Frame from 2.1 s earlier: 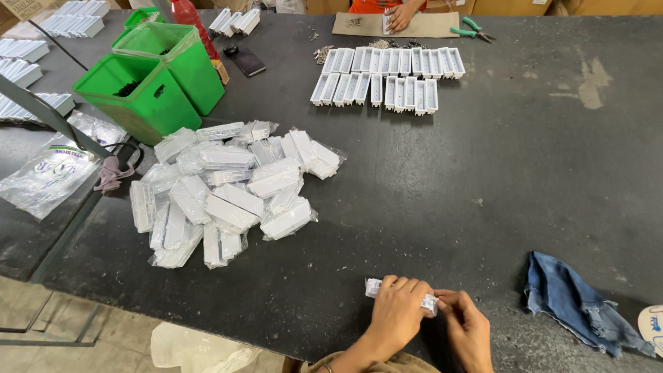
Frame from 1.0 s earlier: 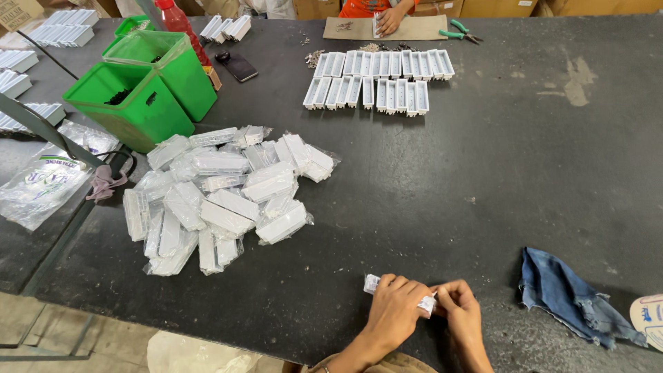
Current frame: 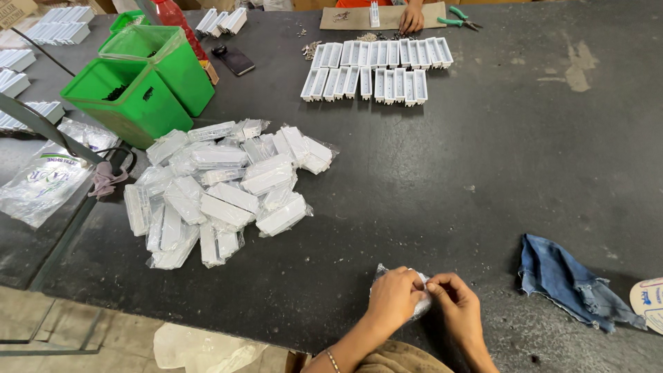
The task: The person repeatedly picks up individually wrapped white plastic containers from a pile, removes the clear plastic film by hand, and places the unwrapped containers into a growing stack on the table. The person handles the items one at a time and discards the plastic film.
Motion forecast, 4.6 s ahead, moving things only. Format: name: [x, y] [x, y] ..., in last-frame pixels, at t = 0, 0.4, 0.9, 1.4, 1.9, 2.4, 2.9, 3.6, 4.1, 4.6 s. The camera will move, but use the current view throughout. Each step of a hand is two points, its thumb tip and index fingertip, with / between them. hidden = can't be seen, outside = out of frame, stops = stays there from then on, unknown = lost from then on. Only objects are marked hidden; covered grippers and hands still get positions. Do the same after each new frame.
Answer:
white plastic container: [412, 300] [405, 301] [403, 301] [391, 300] [398, 296] [403, 297] [398, 307] [391, 304] [431, 286] [411, 270]
white plastic container: [404, 285] [397, 283] [396, 283] [386, 281] [390, 279] [395, 279] [395, 284] [384, 282] [437, 269] [421, 253]
clear plastic wrapper: [406, 292] [402, 293] [400, 294] [391, 290] [398, 288] [400, 289] [399, 295] [385, 293] [358, 277] [359, 321]
left hand: [424, 295]/[418, 289] [409, 278]/[407, 277] [410, 282]/[405, 279] [370, 264]/[371, 264] [389, 270]/[386, 270] [402, 274]/[396, 271] [387, 273]/[381, 272] [366, 274]/[362, 276] [318, 258]/[315, 259] [372, 283]/[368, 278]
right hand: [432, 287]/[431, 284] [430, 291]/[427, 283] [416, 288]/[416, 279] [434, 300]/[432, 297] [434, 286]/[438, 279] [415, 305]/[413, 297] [426, 297]/[434, 284] [411, 316]/[399, 266] [439, 306]/[457, 265] [409, 291]/[435, 248]

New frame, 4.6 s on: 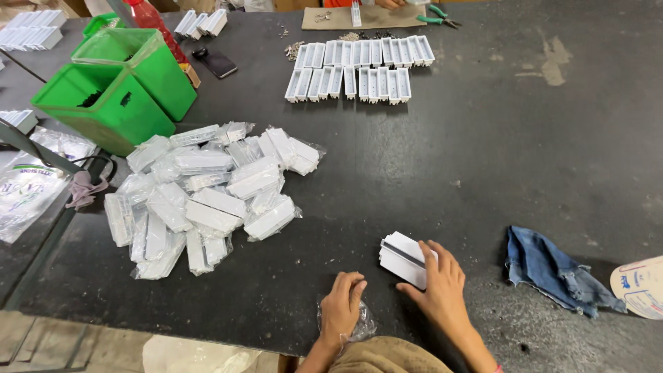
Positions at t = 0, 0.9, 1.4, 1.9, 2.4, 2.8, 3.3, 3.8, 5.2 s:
white plastic container: [402, 267] [405, 268] [405, 268] [405, 268] [405, 268] [405, 268] [405, 268] [403, 267] [413, 253]
white plastic container: [410, 250] [415, 250] [415, 250] [415, 250] [415, 250] [415, 250] [415, 250] [413, 250] [446, 233]
clear plastic wrapper: [352, 321] [365, 296] hidden hidden hidden hidden hidden hidden hidden
left hand: [364, 282]/[359, 277] [363, 293]/[359, 260] [194, 337]/[193, 332] [263, 318]/[267, 317] [271, 324]/[275, 324] [274, 331]/[277, 333] [264, 313]/[267, 318] outside [395, 273]/[407, 253]
right hand: [401, 288]/[424, 244] [369, 285]/[357, 275] [321, 319]/[320, 313] [319, 335]/[323, 326] [322, 339]/[327, 332] [326, 346]/[329, 339] [314, 334]/[317, 331] [419, 286]/[422, 276] [436, 273]/[456, 242]

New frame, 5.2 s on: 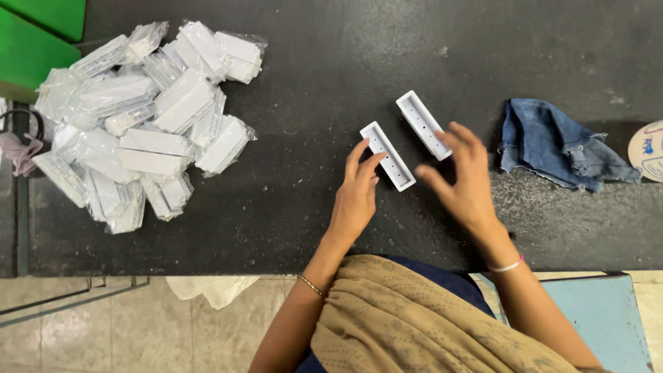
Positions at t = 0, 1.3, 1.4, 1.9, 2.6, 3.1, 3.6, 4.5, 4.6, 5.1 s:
white plastic container: [387, 156] [468, 73] [469, 72] [459, 85] stops
white plastic container: [425, 125] [486, 63] [487, 62] [480, 78] stops
white plastic container: [179, 95] [179, 95] [179, 95] [194, 84] [352, 180] [356, 199] [369, 189] [373, 189] stops
white plastic container: [191, 107] [191, 107] [191, 107] [204, 96] [355, 191] [359, 213] [373, 198] [376, 199] stops
clear plastic wrapper: [184, 100] [184, 100] [184, 100] [199, 89] [356, 185] [358, 206] [371, 193] [376, 193] stops
left hand: [374, 179]/[383, 155] [298, 166]/[283, 150] [262, 140]/[230, 125] [225, 105]/[179, 72] [360, 194]/[345, 151] [357, 210]/[348, 168] [392, 203]/[380, 173] [385, 205]/[384, 184] [390, 203]/[388, 184] [391, 192]/[384, 179]
right hand: [419, 171]/[440, 132] [472, 96]/[483, 99] [471, 91]/[483, 93] [431, 159]/[437, 148] [389, 185]/[395, 164] [381, 200]/[380, 186] [394, 189]/[395, 187] [413, 183]/[413, 180] [409, 184]/[411, 182] [408, 186]/[410, 183]

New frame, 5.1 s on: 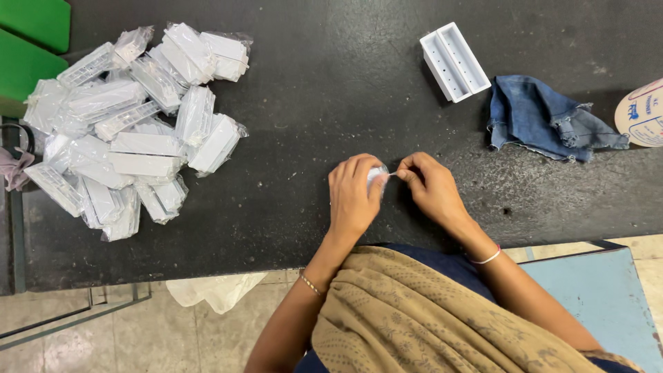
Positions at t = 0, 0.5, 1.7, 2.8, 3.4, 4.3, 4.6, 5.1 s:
white plastic container: [371, 179] [367, 183] [346, 169] [345, 173] [361, 180] stops
white plastic container: [374, 186] [370, 190] [348, 175] [348, 179] [364, 185] stops
clear plastic wrapper: [374, 182] [369, 186] [346, 172] [345, 176] [363, 182] [362, 182] [367, 180] [361, 180]
left hand: [386, 179]/[378, 166] [370, 195]/[376, 176] [379, 169]/[371, 152] [376, 169]/[371, 156] [383, 173]/[375, 160] [385, 176]/[376, 160] stops
right hand: [402, 173]/[404, 169] [399, 175]/[401, 190] [390, 163]/[386, 151] [386, 160]/[389, 153] [395, 170]/[396, 156] [390, 164]/[395, 156] [401, 160]/[401, 151] [396, 154]/[390, 157]

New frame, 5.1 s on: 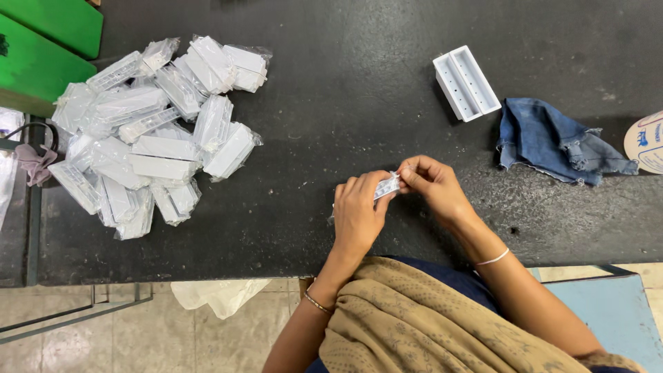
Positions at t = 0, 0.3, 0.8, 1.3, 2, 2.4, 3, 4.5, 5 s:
right hand: [405, 168]/[399, 171] [403, 166]/[398, 169] [402, 188]/[400, 177] [398, 182]/[399, 172] [395, 187]/[399, 176] [400, 186]/[407, 180] [399, 186]/[402, 177] [399, 181]/[404, 175] [426, 174]/[425, 170]

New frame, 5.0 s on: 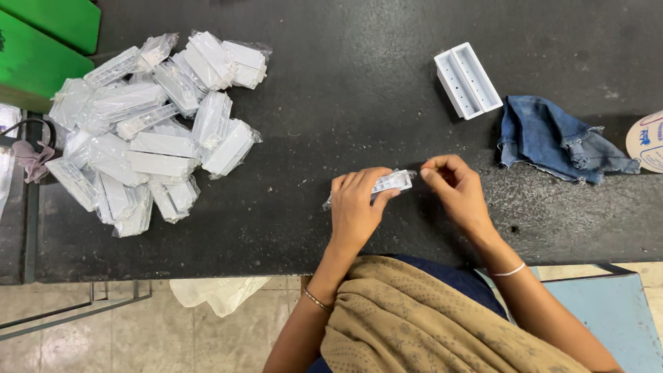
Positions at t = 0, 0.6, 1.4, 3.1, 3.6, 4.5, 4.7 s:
white plastic container: [373, 185] [371, 188] [373, 178] [412, 152] [451, 133] [436, 112] [436, 112]
white plastic container: [375, 191] [371, 194] [376, 191] [399, 173] [365, 174] [371, 163] [385, 163]
clear plastic wrapper: [373, 188] [368, 191] [376, 183] [407, 157] [368, 164] [374, 155] [381, 158]
left hand: [396, 190]/[387, 174] [383, 178]/[383, 177] [354, 173]/[355, 172] [383, 174]/[372, 164] [322, 167]/[319, 167] [342, 159]/[333, 146] [348, 156]/[340, 146]
right hand: [426, 172]/[425, 169] [405, 181]/[405, 176] [399, 190]/[399, 174] [431, 133]/[440, 128] [461, 117]/[463, 117] unknown

